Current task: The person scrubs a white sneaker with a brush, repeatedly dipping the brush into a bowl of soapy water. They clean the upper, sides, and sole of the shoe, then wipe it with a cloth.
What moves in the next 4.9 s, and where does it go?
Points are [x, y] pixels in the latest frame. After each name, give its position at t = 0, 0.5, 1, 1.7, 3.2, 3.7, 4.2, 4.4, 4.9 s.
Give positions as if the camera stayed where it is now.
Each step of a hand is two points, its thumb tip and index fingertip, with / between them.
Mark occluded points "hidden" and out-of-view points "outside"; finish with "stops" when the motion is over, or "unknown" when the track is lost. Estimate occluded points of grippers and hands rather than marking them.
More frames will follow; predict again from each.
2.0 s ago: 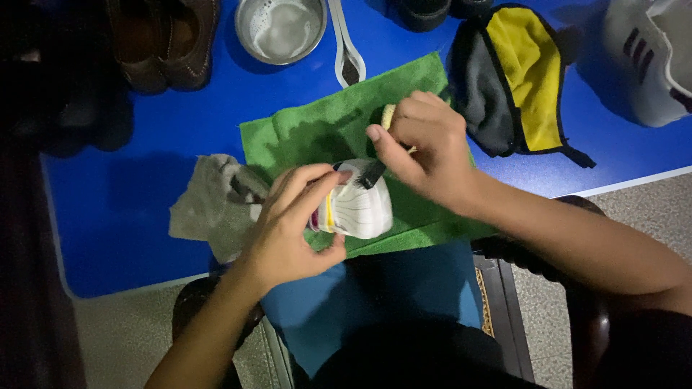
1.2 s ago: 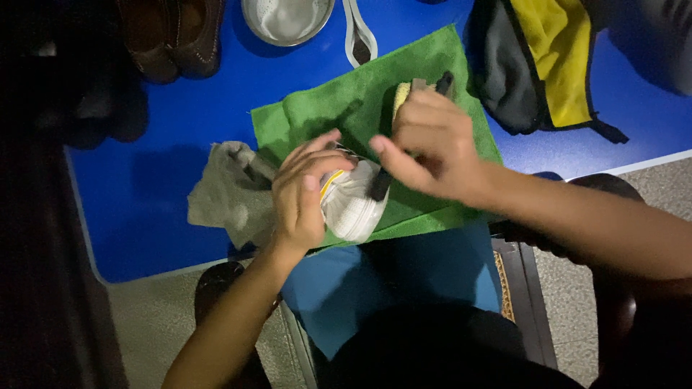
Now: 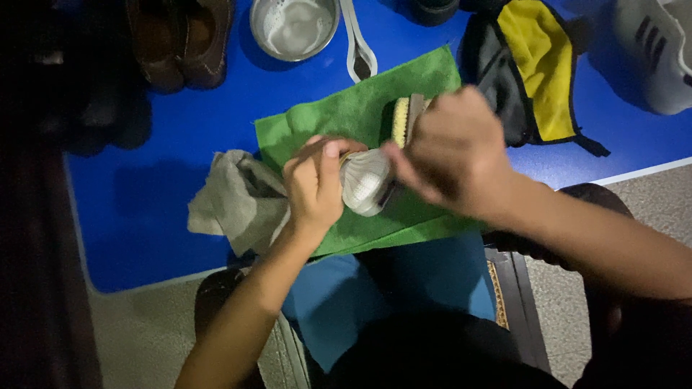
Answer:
white sneaker with black stripes: [359, 180] [363, 180] [362, 165] [369, 163] [366, 171] [373, 189] [360, 197] [359, 199] [351, 193]
thin black toothbrush: [416, 164] [429, 155] [461, 107] [458, 112] [464, 110] [422, 166] [411, 138] [414, 153] [408, 146]
left hand: [330, 146]/[362, 150] [333, 152]/[360, 152] [332, 134]/[350, 137] [351, 145]/[348, 137] [342, 157]/[347, 149] [354, 172]/[357, 166] [331, 220]/[357, 181] [335, 244]/[360, 184] [324, 236]/[353, 182]
right hand: [386, 149]/[425, 164] [373, 174]/[415, 182] [394, 114]/[439, 133] [392, 141]/[439, 150] [399, 139]/[448, 153] [394, 156]/[435, 161] [376, 135]/[409, 156] [372, 150]/[408, 172] [371, 138]/[403, 159]

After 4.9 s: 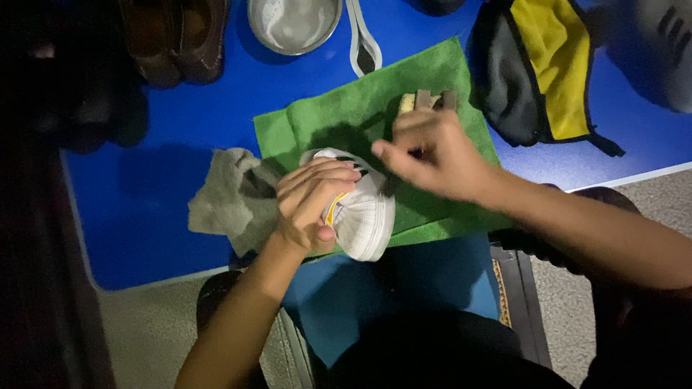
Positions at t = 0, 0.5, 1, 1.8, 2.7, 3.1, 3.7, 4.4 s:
white sneaker with black stripes: [353, 203] [359, 206] [346, 192] [296, 155] [297, 154] [298, 155] [299, 158] [330, 198]
thin black toothbrush: [413, 153] [415, 167] [424, 131] [338, 4] [321, 17] [329, 18] outside [387, 151]
left hand: [324, 250]/[355, 189] [348, 216]/[360, 188] [325, 177]/[340, 172] [255, 133]/[281, 138] [257, 131]/[284, 135] [256, 132]/[282, 136] [268, 143]/[284, 141] [309, 186]/[329, 167]
right hand: [373, 146]/[408, 166] [375, 170]/[415, 186] [399, 107]/[440, 117] [344, 11]/outside [331, 15]/[321, 16] [334, 11]/[330, 18] outside [367, 172]/[394, 154]

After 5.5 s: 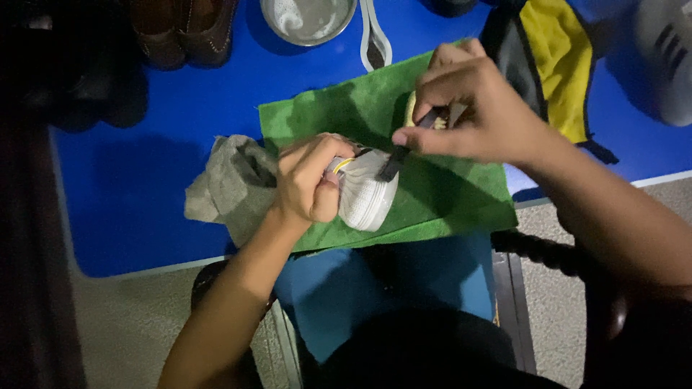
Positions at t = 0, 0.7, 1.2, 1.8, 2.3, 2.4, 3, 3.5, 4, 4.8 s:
thin black toothbrush: [424, 124] [420, 147] [422, 127] [424, 122] [418, 149] [428, 119] [424, 116] [413, 151] [423, 114] [422, 137]
right hand: [395, 145]/[426, 135] [389, 171]/[423, 162] [386, 138]/[426, 138] [384, 130]/[421, 135] [378, 158]/[421, 162] [388, 122]/[422, 130] [388, 108]/[425, 129] [373, 152]/[412, 164] [389, 107]/[422, 129] [381, 130]/[420, 149]

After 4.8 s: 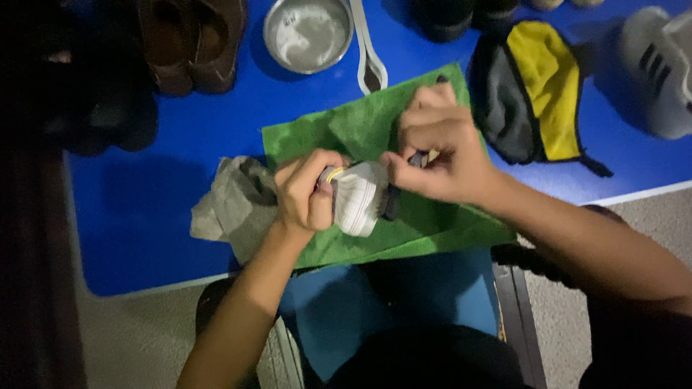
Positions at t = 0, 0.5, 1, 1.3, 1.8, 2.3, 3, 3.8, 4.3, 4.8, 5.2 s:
white sneaker with black stripes: [349, 194] [346, 185] [350, 184] [353, 188] [344, 191] [341, 189] [347, 195] [344, 192] [337, 161] [331, 157] [330, 197]
thin black toothbrush: [415, 159] [413, 139] [414, 159] [419, 155] [408, 145] [410, 133] [403, 128] [397, 164] [405, 136] [392, 133] [399, 155]
left hand: [332, 181]/[344, 169] [325, 179]/[335, 159] [327, 179]/[337, 156] [330, 185]/[339, 162] [324, 179]/[337, 166] [322, 181]/[334, 159] [328, 184]/[340, 168] [325, 186]/[331, 168] [311, 158]/[318, 149] [304, 150]/[314, 138] [311, 141]/[310, 161]
right hand: [376, 152]/[414, 169] [378, 135]/[410, 148] [377, 166]/[414, 172] [379, 162]/[416, 168] [371, 143]/[407, 156] [377, 128]/[411, 139] [375, 126]/[412, 136] [354, 165]/[395, 174] [372, 111]/[415, 135] [349, 134]/[398, 145] [363, 161]/[407, 172]

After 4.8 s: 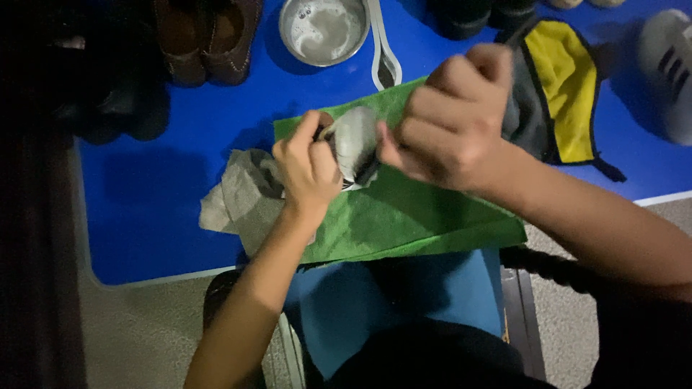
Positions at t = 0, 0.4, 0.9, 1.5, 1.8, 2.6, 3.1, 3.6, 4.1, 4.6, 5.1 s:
white sneaker with black stripes: [348, 151] [344, 192] [353, 205] [351, 206] [355, 208] [363, 213] [364, 217] [370, 216] [384, 215] [384, 211] [390, 213]
thin black toothbrush: [416, 128] [423, 150] [436, 126] [439, 121] [439, 121] [436, 132] [433, 154] [446, 161] [455, 155] [449, 176] [443, 160]
left hand: [322, 143]/[331, 131] [328, 135]/[326, 155] [350, 141]/[342, 163] [349, 139]/[341, 167] [351, 146]/[342, 172] [357, 155]/[347, 182] [358, 161]/[350, 184] [357, 180]/[360, 183] [365, 194]/[376, 185] [364, 193]/[376, 181] [361, 201]/[389, 188]
right hand: [373, 127]/[422, 140] [385, 155]/[429, 168] [398, 134]/[425, 146] [403, 125]/[430, 138] [403, 127]/[433, 140] [408, 126]/[431, 139] [400, 152]/[428, 164] [413, 163]/[442, 174] [419, 150]/[450, 167] [418, 165]/[451, 179] [408, 159]/[433, 174]

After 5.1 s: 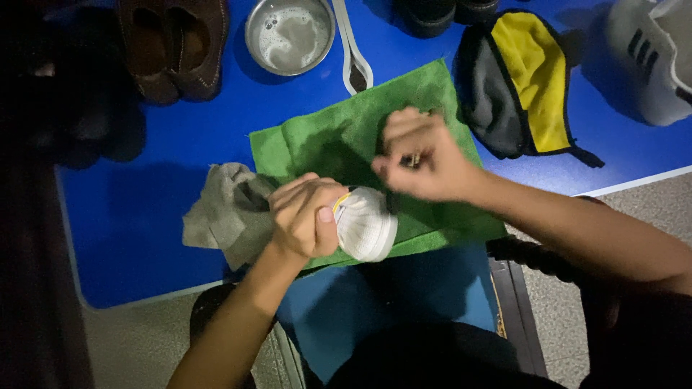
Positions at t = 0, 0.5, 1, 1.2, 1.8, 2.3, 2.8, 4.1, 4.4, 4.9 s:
white sneaker with black stripes: [353, 220] [359, 217] [336, 210] [337, 211] [345, 215] [351, 215] [349, 214] [348, 216] [349, 219] [341, 215]
thin black toothbrush: [404, 162] [403, 159] [397, 167] [397, 166] [399, 172] [406, 167] [402, 188] [405, 162] [404, 160] [400, 188]
left hand: [320, 212]/[352, 195] [326, 221]/[359, 202] [309, 215]/[333, 189] [316, 222]/[333, 189] [327, 227]/[344, 195] [336, 220]/[347, 190] [340, 217]/[345, 187] [336, 217]/[346, 188] [331, 225]/[346, 194] [325, 214]/[342, 189]
right hand: [369, 164]/[397, 176] [369, 159]/[399, 169] [364, 164]/[392, 179] [365, 164]/[390, 177] [364, 172]/[392, 186] [371, 162]/[403, 179] [364, 189]/[402, 202] [378, 155]/[405, 173] [379, 155]/[403, 173] [365, 180]/[402, 197]

